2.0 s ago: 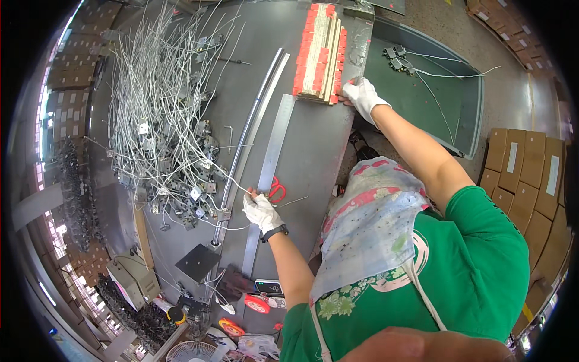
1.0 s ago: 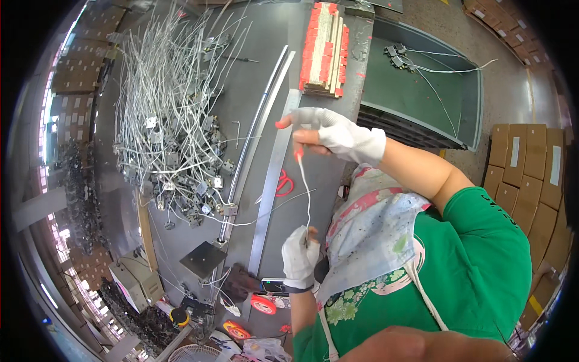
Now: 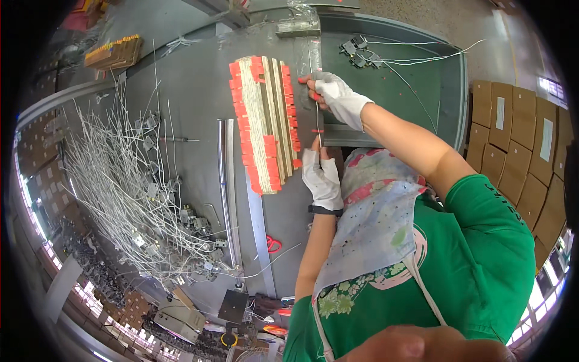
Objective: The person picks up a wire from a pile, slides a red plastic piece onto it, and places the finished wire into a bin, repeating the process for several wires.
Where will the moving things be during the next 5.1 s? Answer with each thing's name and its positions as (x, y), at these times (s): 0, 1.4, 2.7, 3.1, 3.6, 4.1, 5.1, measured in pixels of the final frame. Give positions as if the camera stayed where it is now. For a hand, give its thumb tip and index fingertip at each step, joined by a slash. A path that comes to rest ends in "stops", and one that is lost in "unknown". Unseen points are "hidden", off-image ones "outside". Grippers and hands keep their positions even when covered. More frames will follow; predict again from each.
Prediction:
white wire with metal block: (318, 122) (318, 156) (316, 262) (292, 284) (297, 281) (303, 288) (294, 280)
left hand: (323, 150)/(318, 138) (322, 179)/(316, 167) (320, 268)/(313, 261) (302, 292)/(284, 280) (302, 290)/(293, 275) (305, 297)/(301, 278) (301, 288)/(287, 274)
right hand: (306, 82)/(299, 82) (326, 166)/(330, 146) (316, 259)/(313, 247) (315, 259)/(320, 239) (302, 288)/(302, 268) (304, 285)/(300, 269) (313, 281)/(309, 261)

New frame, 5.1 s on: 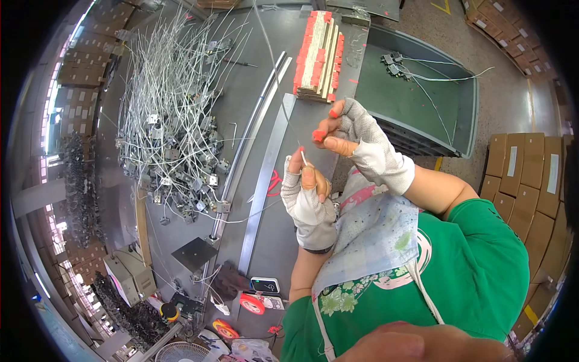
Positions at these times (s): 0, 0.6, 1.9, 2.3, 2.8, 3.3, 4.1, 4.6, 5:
white wire with metal block: (303, 157) (309, 153) (309, 154) (317, 148) (321, 149) (326, 145) (384, 70) (429, 80) (429, 80)
left hand: (307, 170)/(298, 148) (311, 168)/(305, 147) (312, 161)/(308, 135) (315, 152)/(303, 130) (322, 164)/(305, 137) (325, 169)/(302, 139) (334, 134)/(305, 101) (319, 152)/(316, 141) (315, 167)/(309, 166)
right hand: (329, 143)/(333, 113) (326, 149)/(326, 109) (318, 148)/(318, 113) (310, 149)/(310, 115) (314, 148)/(317, 114) (324, 149)/(327, 115) (375, 73)/(396, 59) (361, 111)/(364, 92) (322, 157)/(308, 139)

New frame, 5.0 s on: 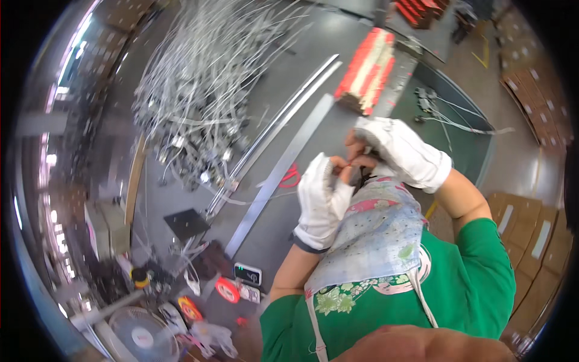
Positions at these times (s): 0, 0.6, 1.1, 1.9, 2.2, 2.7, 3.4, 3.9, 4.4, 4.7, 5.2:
white wire with metal block: (246, 202) (260, 200) (309, 142) (385, 124) (393, 109) (390, 116) (393, 102) (375, 132) (367, 144) (426, 115) (448, 134)
left hand: (349, 169)/(344, 165) (241, 204)/(236, 197) (250, 161)/(252, 159) (376, 141)/(378, 130) (386, 123)/(388, 115) (382, 128)/(385, 119) (384, 123)/(384, 114) (357, 155)/(361, 143) (359, 151)/(364, 144) (331, 140)/(334, 123) (231, 139)/(212, 129)
right hand: (364, 161)/(358, 140) (374, 168)/(385, 150) (334, 162)/(335, 130) (394, 96)/(386, 100) (396, 89)/(388, 95) (398, 114)/(398, 117) (401, 104)/(408, 101) (380, 129)/(382, 115) (376, 143)/(396, 144) (435, 110)/(444, 115) (452, 134)/(446, 141)

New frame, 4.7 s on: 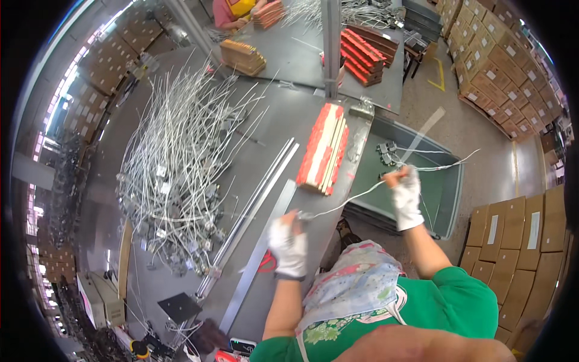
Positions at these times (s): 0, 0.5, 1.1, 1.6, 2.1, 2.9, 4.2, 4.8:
white wire with metal block: (380, 183) (413, 180) stops
white wire with metal block: hidden (179, 205) (227, 266) (250, 292) (253, 279) (350, 175) (353, 171) (348, 187)
left hand: (295, 226)/(295, 213) (208, 229)/(189, 221) (254, 292)/(256, 283) (285, 318)/(282, 305) (279, 328)/(280, 315) (340, 205)/(340, 196) (348, 196)/(347, 188) (335, 209)/(340, 203)
right hand: (390, 173)/(400, 174) (417, 179)/(413, 186) (342, 225)/(345, 217) (243, 281)/(254, 285) (245, 210)/(240, 212) (354, 154)/(348, 157) (353, 177)/(349, 181) (350, 185)/(345, 182)

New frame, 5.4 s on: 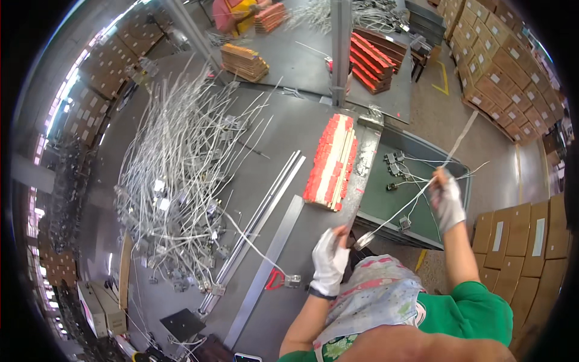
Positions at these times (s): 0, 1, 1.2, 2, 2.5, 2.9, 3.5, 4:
white wire with metal block: (237, 228) (237, 228) (237, 228) (237, 228) (237, 228) (229, 217) (250, 264) (322, 253)
left hand: (345, 239)/(343, 228) (254, 246)/(237, 247) (241, 236)/(225, 237) (230, 234)/(219, 237) (239, 227)/(231, 229) (249, 227)/(244, 230) (274, 289)/(277, 284) (310, 285)/(306, 273)
right hand: (438, 171)/(436, 172) (420, 41)/(416, 40) (384, 7)/(378, 11) (370, 18)/(361, 10) (375, 55)/(361, 49) (386, 85)/(373, 80) (290, 283)/(280, 264) (325, 214)/(316, 214)

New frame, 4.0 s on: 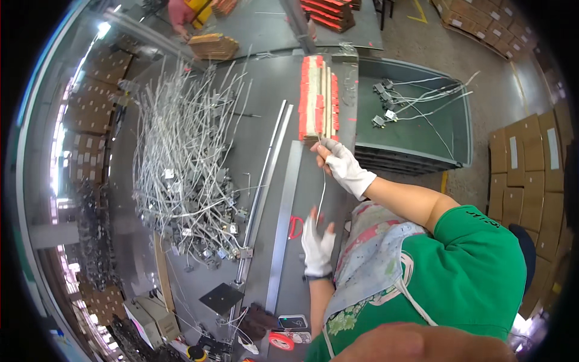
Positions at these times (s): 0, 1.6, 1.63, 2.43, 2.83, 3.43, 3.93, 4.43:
white wire with metal block: (324, 181) (356, 130) (355, 131) (343, 131) (338, 153) (426, 102) (428, 110) (428, 110)
white wire with metal block: hidden hidden hidden hidden hidden hidden (228, 198) (284, 209)
left hand: (327, 223)/(321, 212) (357, 142)/(355, 137) (357, 142)/(355, 137) (345, 144)/(341, 141) (331, 167)/(332, 161) (257, 203)/(251, 199) (238, 215)/(237, 216) (310, 267)/(306, 263)
right hand: (319, 146)/(313, 150) (364, 112)/(364, 115) (364, 115)/(365, 118) (352, 122)/(356, 110) (342, 146)/(348, 116) (431, 89)/(444, 85) (348, 166)/(345, 161) (266, 197)/(264, 197)

